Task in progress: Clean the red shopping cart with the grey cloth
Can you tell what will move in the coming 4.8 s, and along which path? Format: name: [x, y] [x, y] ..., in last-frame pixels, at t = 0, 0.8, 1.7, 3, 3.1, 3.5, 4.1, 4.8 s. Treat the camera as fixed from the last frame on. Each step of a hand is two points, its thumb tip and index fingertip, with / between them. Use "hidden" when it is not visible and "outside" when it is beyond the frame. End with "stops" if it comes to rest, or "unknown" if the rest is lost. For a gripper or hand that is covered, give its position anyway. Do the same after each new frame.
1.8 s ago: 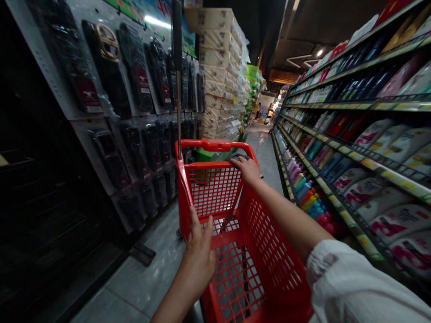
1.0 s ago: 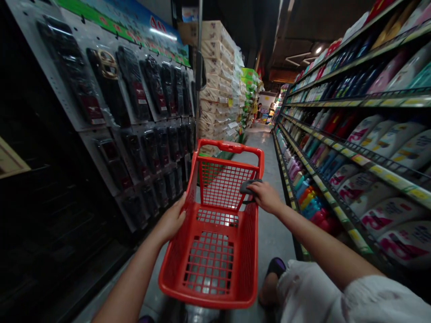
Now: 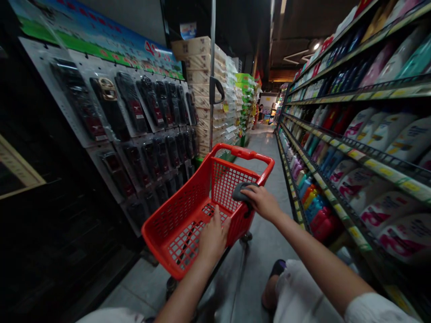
red shopping cart: [210, 211] [207, 210] [209, 207] [204, 212] [204, 212] [204, 211] [205, 209] [205, 204]
grey cloth: [242, 193] [259, 180] [238, 194] [265, 171] [266, 173] [254, 201] [255, 194] [243, 214]
left hand: [226, 217]/[218, 208] [204, 224]/[202, 229] [221, 212]/[217, 222] [214, 216]/[208, 229] [214, 216]/[209, 228] [214, 217]/[209, 228] [214, 214]/[209, 225] [212, 212]/[207, 222]
right hand: [250, 200]/[240, 192] [259, 193]/[249, 180] [239, 206]/[229, 194] [268, 169]/[272, 163] [262, 176]/[267, 167] [244, 204]/[253, 194] [246, 198]/[255, 188] [243, 215]/[248, 207]

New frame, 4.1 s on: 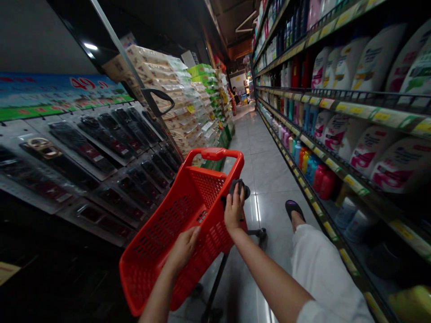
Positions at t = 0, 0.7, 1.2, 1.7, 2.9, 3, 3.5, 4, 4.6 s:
grey cloth: [238, 189] [239, 209] [213, 198] [210, 204] [209, 217] [199, 236] [230, 181] [225, 192] [214, 219]
left hand: [202, 228]/[204, 239] [199, 227]/[201, 236] [198, 224]/[201, 234] [200, 220]/[207, 227] [193, 217]/[207, 223] unknown
right hand: [230, 197]/[236, 183] [239, 211]/[242, 201] [214, 209]/[204, 196] [217, 210]/[202, 201] [216, 228]/[200, 219] [212, 239]/[194, 233] [233, 187]/[229, 175] [228, 203]/[219, 192] [219, 232]/[205, 220]

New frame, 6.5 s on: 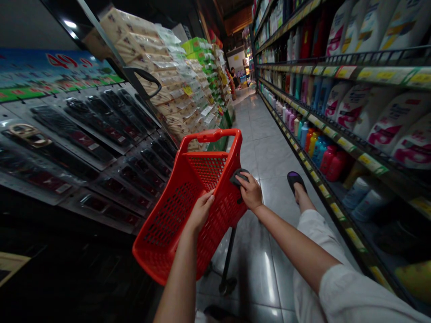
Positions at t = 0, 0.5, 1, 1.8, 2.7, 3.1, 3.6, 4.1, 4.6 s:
red shopping cart: [195, 204] [195, 203] [193, 202] [193, 202] [190, 200] [190, 202] [194, 210] [194, 213] [190, 213]
grey cloth: [238, 178] [228, 187] [217, 206] [229, 201] [225, 190] [220, 199] [226, 157] [226, 159] [224, 174]
left hand: [217, 196]/[221, 190] [216, 196]/[220, 189] [213, 196]/[216, 189] [214, 196]/[218, 190] [214, 191]/[217, 186] [214, 190]/[216, 185] [223, 190]/[226, 185] [227, 188]/[231, 184] [222, 192]/[226, 187]
right hand: [244, 186]/[235, 178] [231, 195]/[223, 185] [222, 216]/[210, 212] [226, 213]/[226, 197] [221, 203]/[221, 188] [222, 209]/[219, 195] [231, 165]/[225, 155] [233, 165]/[224, 158] [228, 183]/[223, 171]

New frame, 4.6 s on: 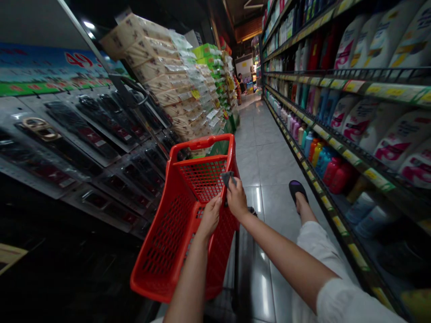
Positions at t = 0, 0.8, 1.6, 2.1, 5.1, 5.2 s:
red shopping cart: [191, 217] [181, 225] [182, 224] stops
grey cloth: [227, 179] [227, 165] [238, 204] [240, 221] [237, 208] [234, 208]
left hand: [224, 198]/[228, 193] [214, 208]/[216, 201] [214, 208]/[215, 201] [214, 207]/[216, 201] [218, 203]/[222, 196] [217, 202]/[222, 195]
right hand: [230, 189]/[226, 176] [226, 177]/[225, 164] [238, 206]/[233, 195] [238, 220]/[235, 212] [233, 214]/[232, 205] [229, 210]/[227, 202]

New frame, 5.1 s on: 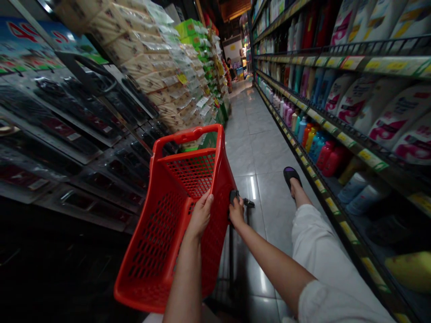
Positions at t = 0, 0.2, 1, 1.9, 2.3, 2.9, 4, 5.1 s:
grey cloth: [234, 197] [231, 198] [222, 206] [213, 218] [215, 215] [217, 193] [215, 214] [213, 213]
right hand: [231, 204]/[229, 195] [226, 200]/[224, 192] [221, 222]/[215, 207] [214, 236]/[207, 219] [215, 232]/[209, 216] [217, 207]/[212, 194] [216, 230]/[208, 215] [216, 227]/[205, 214]

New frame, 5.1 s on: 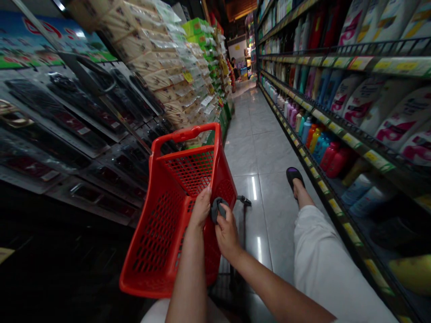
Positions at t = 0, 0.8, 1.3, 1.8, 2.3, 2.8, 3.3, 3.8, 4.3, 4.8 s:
grey cloth: [218, 209] [218, 209] [216, 217] [225, 209] [222, 217] [213, 229] [212, 227] [215, 220] [210, 269] [214, 240]
left hand: [213, 187]/[217, 184] [213, 186]/[218, 184] [213, 186]/[218, 182] [213, 187]/[218, 181] [213, 186]/[219, 185] [204, 222]/[211, 213] [204, 220]/[210, 217] [206, 217]/[211, 216] [205, 222]/[209, 220] [209, 219]/[213, 221]
right hand: [220, 223]/[210, 210] [221, 222]/[209, 211] [220, 233]/[209, 219] [225, 220]/[220, 205] [223, 231]/[217, 214] [215, 248]/[207, 230] [216, 240]/[204, 228] [217, 233]/[206, 223] [220, 282]/[200, 274] [222, 260]/[206, 247]

